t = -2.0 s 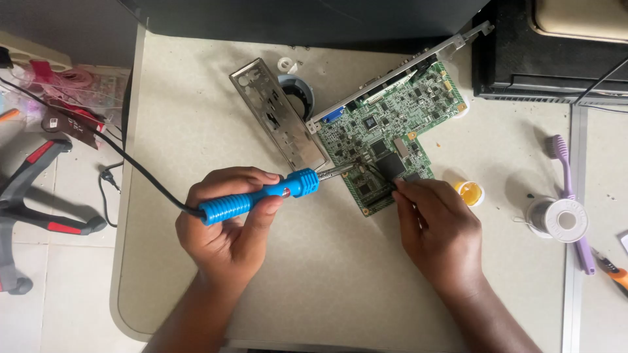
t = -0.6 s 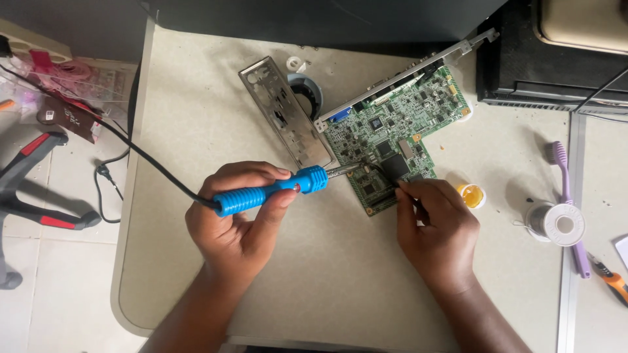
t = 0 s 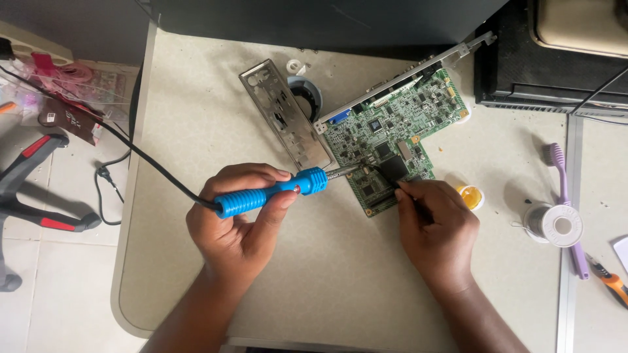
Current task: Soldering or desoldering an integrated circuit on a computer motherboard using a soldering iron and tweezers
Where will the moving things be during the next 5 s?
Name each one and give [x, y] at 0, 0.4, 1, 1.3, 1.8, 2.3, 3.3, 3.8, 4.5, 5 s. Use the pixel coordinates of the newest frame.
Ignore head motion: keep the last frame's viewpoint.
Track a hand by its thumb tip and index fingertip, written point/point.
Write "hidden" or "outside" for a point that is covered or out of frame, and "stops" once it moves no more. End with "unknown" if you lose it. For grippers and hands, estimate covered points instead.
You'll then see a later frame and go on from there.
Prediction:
black curved tweezers: [394, 185] [389, 188] [393, 187] [399, 187] [400, 190] [396, 189] [413, 183] stops
left hand: [290, 192]/[269, 186] [291, 197]/[269, 189] [289, 208]/[270, 198] [289, 214]/[267, 199] [275, 201]/[255, 191] [278, 200]/[255, 189] [286, 203]/[266, 190] [293, 202]/[270, 189] [290, 203]/[267, 190] [285, 201]/[262, 189]
right hand: [403, 192]/[403, 190] [398, 194]/[398, 189] [401, 194]/[403, 194] [406, 188]/[407, 188] [406, 194]/[407, 191] [404, 192]/[404, 192] [423, 187]/[422, 182] stops

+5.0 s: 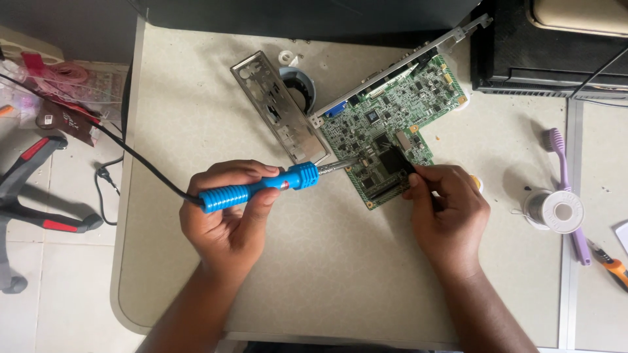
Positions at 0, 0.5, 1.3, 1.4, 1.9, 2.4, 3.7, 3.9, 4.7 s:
blue soldering iron: [297, 176] [302, 178] [301, 177] [297, 178] [297, 180] [289, 184] [272, 170] [270, 186] [303, 194]
black curved tweezers: [409, 170] [468, 201] [443, 213] [445, 210] [422, 185] [424, 188] [404, 194] [419, 200] [419, 197]
left hand: [278, 189]/[254, 178] [278, 192]/[257, 182] [278, 188]/[259, 181] [274, 191]/[253, 183] [276, 192]/[256, 185] [261, 195]/[254, 185] [236, 180]/[207, 185] [231, 204]/[188, 204] [196, 155]/[221, 217]
right hand: [421, 176]/[418, 170] [475, 214]/[475, 214] [450, 227]/[455, 215] [454, 225]/[458, 216] [431, 198]/[432, 187] [432, 191]/[432, 186] [397, 192]/[403, 189] [411, 202]/[419, 197] [417, 202]/[420, 188]

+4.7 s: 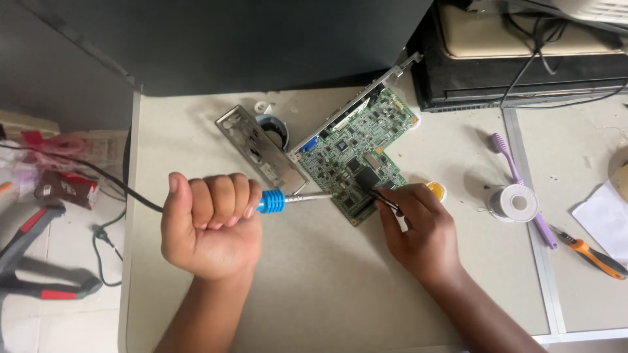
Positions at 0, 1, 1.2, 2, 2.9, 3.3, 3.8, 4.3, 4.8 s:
blue soldering iron: [270, 202] [280, 186] [281, 187] [276, 190] [277, 197] stops
black curved tweezers: [382, 199] [365, 195] [365, 193] [362, 191] [365, 193] [364, 193] [369, 195] [373, 196] [364, 196]
left hand: [179, 179]/[204, 228] [208, 180]/[220, 218] [208, 181]/[223, 220] [203, 178]/[216, 219] [208, 186]/[221, 226] [206, 186]/[221, 228] [210, 186]/[222, 228] stops
right hand: [381, 204]/[381, 192] [372, 199]/[374, 196] stops

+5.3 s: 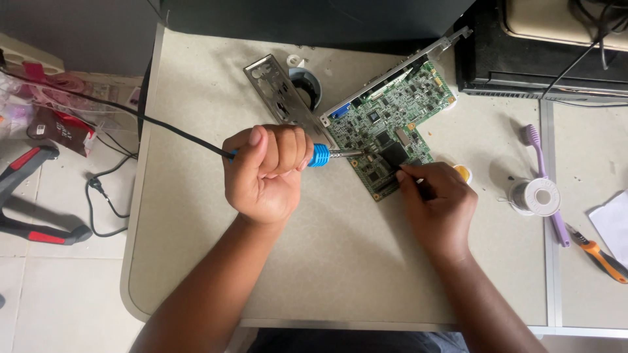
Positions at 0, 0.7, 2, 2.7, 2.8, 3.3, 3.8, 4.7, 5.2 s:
blue soldering iron: [318, 155] [325, 153] [324, 151] [297, 148] [289, 146] [289, 145] [302, 152] [317, 152] [319, 154]
black curved tweezers: [398, 170] [452, 236] [446, 234] [446, 234] [446, 234] [446, 234] [446, 234] [448, 212] [395, 174]
purple toothbrush: [543, 176] [543, 176] [554, 176] [420, 161] [421, 155] [415, 161] [611, 168] [582, 177] [582, 177]
left hand: [261, 132]/[259, 180] [268, 133]/[265, 173] [266, 135]/[264, 176] [210, 142]/[226, 185] [200, 144]/[217, 186] [206, 140]/[223, 184] [227, 144]/[236, 185] [255, 139]/[257, 182] [266, 148]/[263, 185]
right hand: [403, 173]/[406, 168] [454, 237]/[454, 231] [560, 200]/[560, 196] [448, 188]/[423, 160] [455, 184]/[431, 156] [451, 191]/[424, 162] outside/[615, 165] [446, 214]/[451, 210] [401, 182]/[400, 175]

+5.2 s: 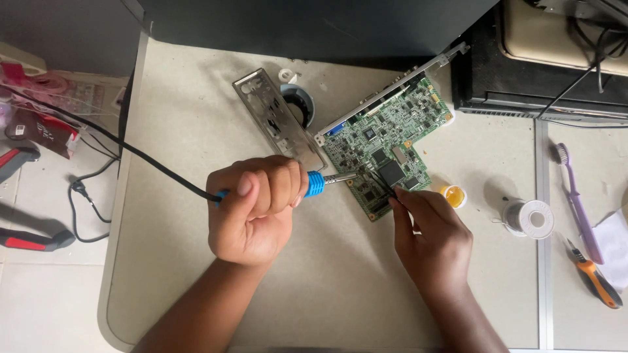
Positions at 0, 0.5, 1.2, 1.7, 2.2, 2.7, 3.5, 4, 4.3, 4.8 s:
blue soldering iron: [313, 184] [329, 182] [340, 181] [338, 185] [336, 184] [333, 186] [326, 191] [312, 185] [325, 190] [313, 184]
black curved tweezers: [391, 193] [426, 197] [423, 200] [404, 198] [393, 193] stops
left hand: [255, 181]/[252, 215] [274, 179]/[269, 213] [292, 183]/[278, 218] [287, 185]/[276, 220] [284, 184]/[274, 219] [281, 190]/[271, 224] [266, 196]/[263, 228] [237, 177]/[244, 220] [262, 197]/[261, 236] [237, 179]/[247, 222]
right hand: [398, 201]/[397, 194] [424, 198]/[430, 194] [420, 199]/[425, 192] [404, 203]/[407, 195] [397, 201]/[400, 193] stops

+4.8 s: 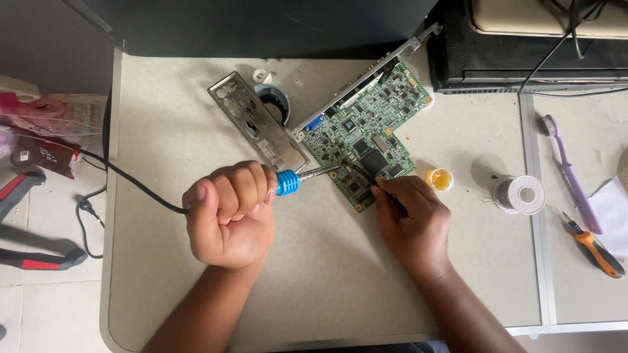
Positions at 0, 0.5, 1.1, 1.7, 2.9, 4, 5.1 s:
blue soldering iron: [286, 182] [296, 195] [297, 196] [295, 196] [296, 193] [306, 196] [289, 207]
black curved tweezers: [374, 183] [374, 185] [392, 185] [394, 187] [392, 184] stops
left hand: [206, 185]/[224, 225] [229, 220]/[246, 249] [239, 224]/[247, 252] [234, 222]/[245, 249] [237, 222]/[250, 247] [262, 245]/[264, 256] [253, 233]/[271, 219]
right hand: [379, 187]/[379, 184] [379, 186]/[381, 182] [393, 190]/[396, 181] stops

